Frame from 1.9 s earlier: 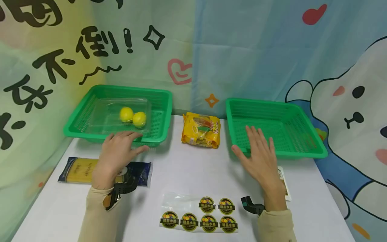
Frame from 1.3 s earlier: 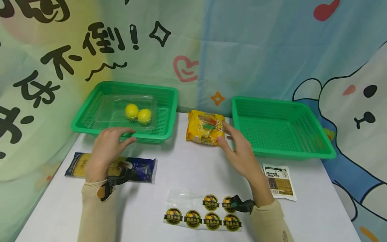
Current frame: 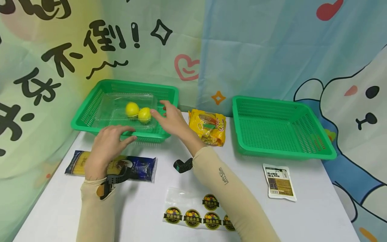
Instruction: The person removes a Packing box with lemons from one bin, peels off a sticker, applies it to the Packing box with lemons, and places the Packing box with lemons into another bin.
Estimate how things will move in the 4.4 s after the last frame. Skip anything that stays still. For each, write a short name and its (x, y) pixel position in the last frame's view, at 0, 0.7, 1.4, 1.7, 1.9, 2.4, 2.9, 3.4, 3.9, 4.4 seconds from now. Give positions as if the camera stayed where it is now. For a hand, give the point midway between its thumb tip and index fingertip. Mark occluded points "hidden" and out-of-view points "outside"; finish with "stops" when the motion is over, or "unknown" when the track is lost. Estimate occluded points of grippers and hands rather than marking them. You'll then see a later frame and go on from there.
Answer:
clear plastic box with two lemons: (126, 111) (126, 111) (126, 111) (127, 111) (126, 111) (126, 110) (127, 111) (127, 106) (126, 102) (129, 97)
right hand: (162, 105) (159, 103) (158, 105) (157, 107) (156, 107) (157, 107) (160, 107) (161, 103) (160, 99) (165, 94)

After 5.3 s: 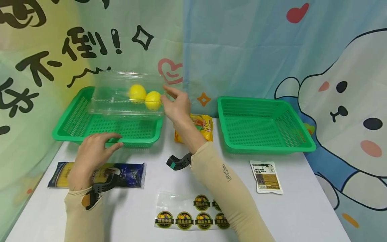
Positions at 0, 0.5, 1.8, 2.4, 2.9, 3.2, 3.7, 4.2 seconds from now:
clear plastic box with two lemons: (129, 95) (145, 96) (172, 113) (179, 125) (186, 138) (189, 143) (191, 152) (191, 157)
left hand: (129, 140) (117, 118) (144, 118) (152, 128) (160, 139) (163, 146) (166, 155) (166, 161)
right hand: (169, 92) (184, 94) (209, 111) (218, 123) (225, 137) (228, 143) (229, 152) (229, 157)

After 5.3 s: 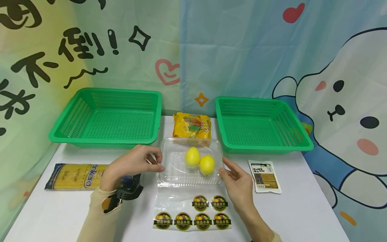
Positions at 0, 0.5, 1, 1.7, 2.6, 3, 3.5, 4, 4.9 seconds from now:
round black and gold sticker: (200, 203) (200, 203) (200, 203) (200, 203) (199, 202) (200, 203) (201, 200) (201, 200) (203, 193)
left hand: (168, 166) (169, 166) (171, 157) (199, 203) (194, 197) (196, 198) (196, 194) stops
right hand: (225, 162) (225, 163) (233, 162) (208, 196) (204, 195) (204, 195) (206, 192) (206, 193) (211, 190)

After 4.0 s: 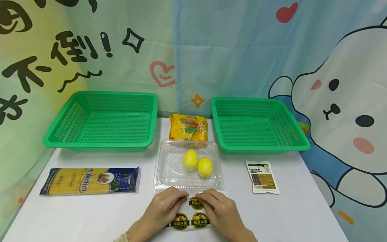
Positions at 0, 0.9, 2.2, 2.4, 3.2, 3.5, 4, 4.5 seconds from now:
round black and gold sticker: (197, 203) (199, 196) (190, 161) stops
left hand: (192, 195) (193, 196) (185, 161) (185, 161) (187, 160) (187, 160) (179, 166) (179, 168)
right hand: (202, 195) (206, 193) (194, 152) (193, 152) (194, 152) (208, 145) (244, 134) (246, 145)

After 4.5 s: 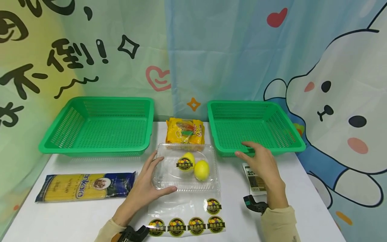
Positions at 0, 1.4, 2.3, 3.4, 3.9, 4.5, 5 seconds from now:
clear plastic box with two lemons: (186, 167) (182, 160) (184, 159) (202, 134) (212, 127) (224, 121) (231, 119)
round black and gold sticker: (184, 164) (180, 156) (182, 155) (199, 128) (210, 120) (222, 114) (228, 112)
left hand: (175, 171) (169, 168) (171, 167) (189, 140) (200, 132) (213, 125) (221, 121)

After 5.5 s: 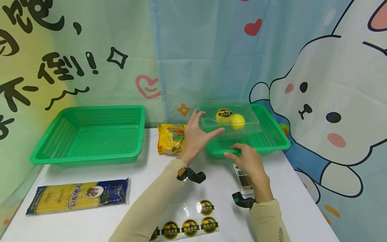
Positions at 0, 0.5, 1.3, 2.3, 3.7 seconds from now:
clear plastic box with two lemons: (228, 120) (235, 120) (239, 122) (237, 126) (235, 128)
round black and gold sticker: (225, 114) (232, 113) (236, 115) (235, 120) (235, 125)
left hand: (219, 121) (225, 121) (230, 122) (232, 125) (232, 129)

